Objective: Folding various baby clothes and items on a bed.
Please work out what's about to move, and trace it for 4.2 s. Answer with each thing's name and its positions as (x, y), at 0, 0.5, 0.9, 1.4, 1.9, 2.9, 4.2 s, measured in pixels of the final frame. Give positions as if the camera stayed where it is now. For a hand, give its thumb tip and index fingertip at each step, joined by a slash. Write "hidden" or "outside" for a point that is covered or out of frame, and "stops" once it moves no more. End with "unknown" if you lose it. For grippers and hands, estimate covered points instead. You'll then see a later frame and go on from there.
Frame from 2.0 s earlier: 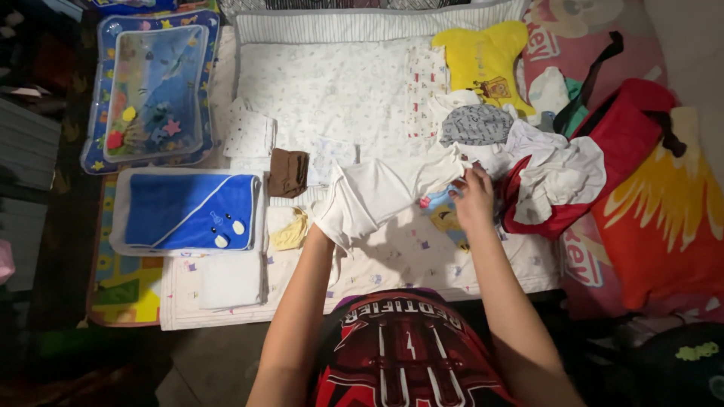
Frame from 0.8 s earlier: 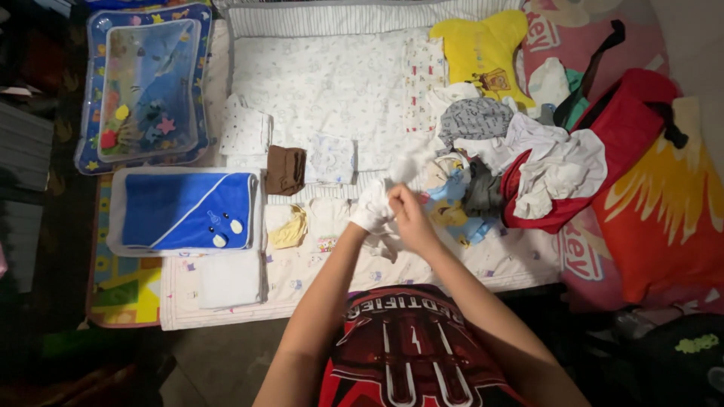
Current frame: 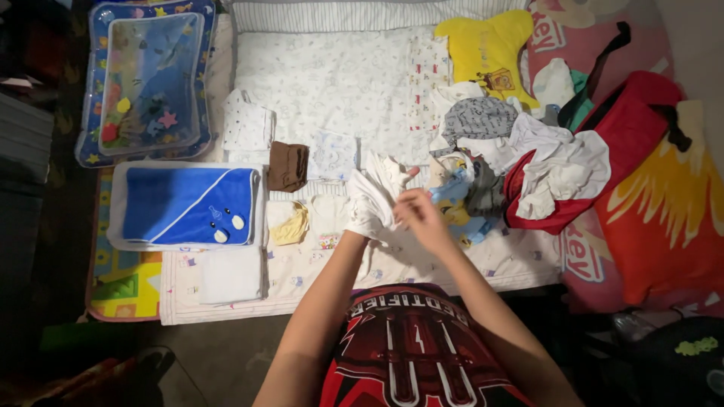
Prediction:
white long-sleeved baby onesie: (373, 198) (386, 190) (389, 198) (387, 203) (404, 198) (355, 187) (347, 193)
left hand: (376, 166)/(397, 160) (390, 190)/(382, 183) (388, 200)/(394, 179) (352, 190)/(372, 180) (341, 201)/(357, 203) (387, 185)/(398, 177) (337, 209)/(347, 200)
right hand: (399, 206)/(399, 205) (430, 176)/(429, 183) (446, 174)/(443, 169) (465, 162)/(460, 168) (531, 146)/(529, 149) (381, 200)/(390, 171) (418, 172)/(413, 174)

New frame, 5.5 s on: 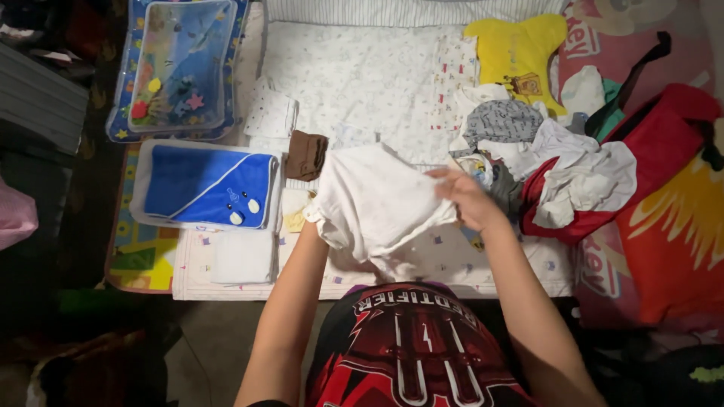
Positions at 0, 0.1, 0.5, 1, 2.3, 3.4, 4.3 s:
white long-sleeved baby onesie: (379, 203) (383, 197) (384, 206) (379, 196) (386, 191) (365, 184) (367, 193)
left hand: (365, 179)/(382, 172) (367, 175)/(385, 168) (365, 173)/(385, 165) (348, 170)/(372, 159) (361, 156)/(385, 162) (392, 174)/(406, 144) (358, 166)/(379, 171)
right hand: (434, 186)/(425, 171) (441, 179)/(439, 163) (465, 153)/(438, 142) (480, 161)/(480, 154) (411, 177)/(410, 168) (360, 232)/(366, 230) (434, 170)/(440, 171)

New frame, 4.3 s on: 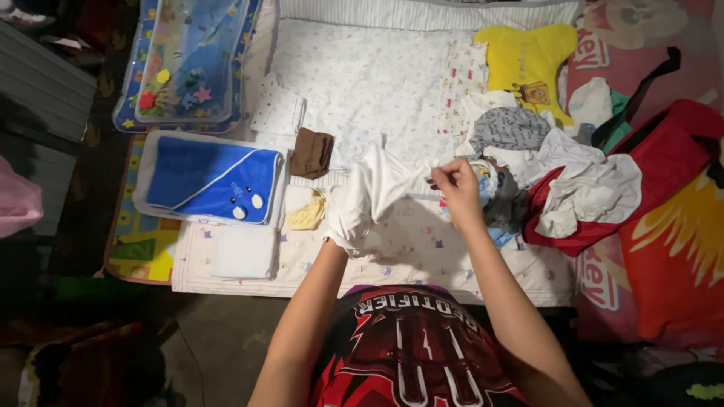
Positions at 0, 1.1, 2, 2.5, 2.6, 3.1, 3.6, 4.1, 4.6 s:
white long-sleeved baby onesie: (368, 192) (374, 213) (367, 208) (377, 209) (377, 207) (373, 205) (420, 192) (375, 197) (421, 194)
left hand: (359, 166)/(379, 171) (392, 198)/(398, 179) (377, 193)/(387, 178) (362, 180)/(379, 185) (364, 176)/(395, 175) (366, 177)/(395, 177) (337, 189)/(365, 200) (383, 175)/(375, 170) (376, 205)/(370, 192)
right hand: (435, 170)/(442, 171) (399, 198)/(404, 194) (394, 213)/(399, 214) (419, 195)/(417, 183) (418, 197)/(419, 186) (440, 174)/(437, 179) (541, 147)/(541, 152) (448, 165)/(451, 154) (455, 153)/(460, 156)

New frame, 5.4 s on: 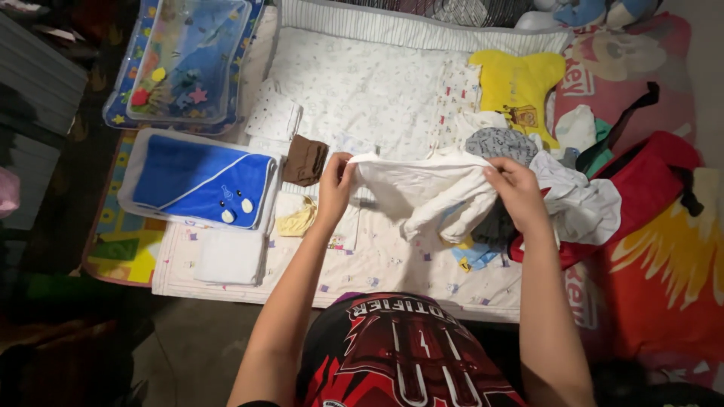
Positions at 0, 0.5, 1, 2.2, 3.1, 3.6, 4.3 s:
white long-sleeved baby onesie: (436, 190) (401, 174) (390, 187) (440, 191) (421, 190) (407, 188) (385, 208)
left hand: (353, 164)/(352, 161) (330, 152)/(326, 149) (331, 142)/(328, 138) (388, 191)/(402, 211) (322, 166)/(329, 162) (313, 145)/(306, 142) (320, 219)/(321, 216)
right hand: (489, 171)/(485, 167) (480, 167)/(483, 162) (434, 193)/(428, 179) (490, 158)/(496, 160) (522, 186)/(534, 156) (498, 167)/(505, 148) (459, 236)/(462, 218)

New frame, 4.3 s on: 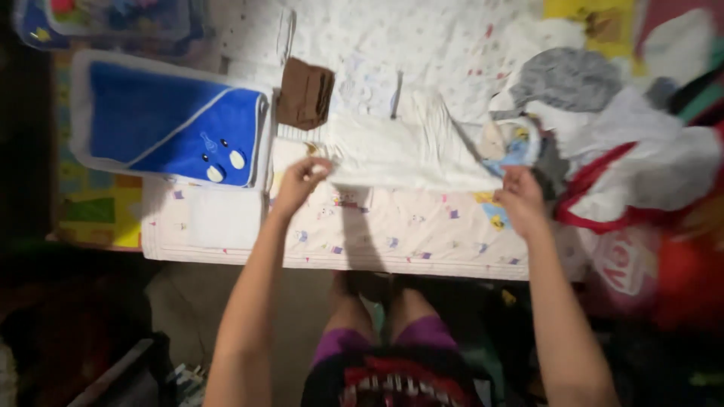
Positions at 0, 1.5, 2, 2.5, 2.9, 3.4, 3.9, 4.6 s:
white long-sleeved baby onesie: (407, 153) (399, 168) (401, 170) (397, 168) (395, 170) (396, 173) (388, 171) (387, 170)
left hand: (327, 170)/(328, 165) (364, 202)/(366, 180) (431, 128)/(419, 108) (395, 125)/(392, 106) (401, 159)/(412, 147) (347, 209)/(360, 200) (348, 194)/(326, 169) (335, 188)/(336, 189)
right hand: (496, 190)/(503, 168) (411, 203)/(426, 181) (408, 200)/(416, 179) (403, 205)/(429, 175) (407, 203)/(426, 179) (430, 204)/(427, 193) (431, 213)/(431, 195) (438, 216)/(438, 209)

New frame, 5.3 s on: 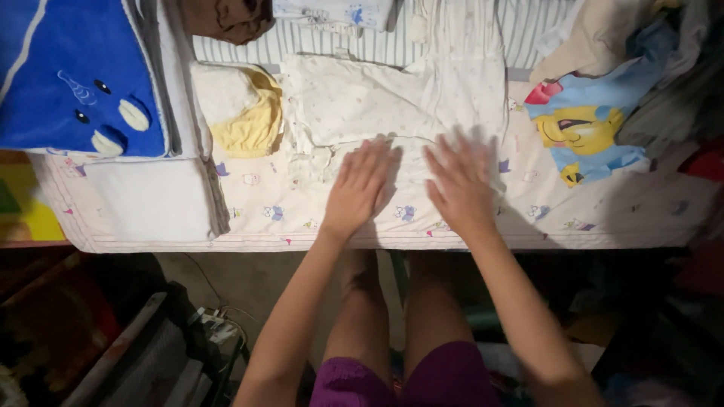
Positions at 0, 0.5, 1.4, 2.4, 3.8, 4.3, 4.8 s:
white long-sleeved baby onesie: (407, 119) (406, 123) (415, 117) (418, 146) (412, 145) (414, 148) (416, 151)
left hand: (374, 187)/(379, 154) (371, 180)/(363, 138) (310, 89)/(306, 63) (322, 149)/(326, 143) (310, 145)/(316, 132) (311, 145)/(315, 131) (305, 145)/(308, 131)
right hand: (442, 181)/(440, 147) (429, 177)/(438, 136) (511, 37)/(519, 13) (506, 136)/(520, 116) (499, 124)/(503, 119) (514, 133)/(510, 125) (534, 129)/(525, 132)

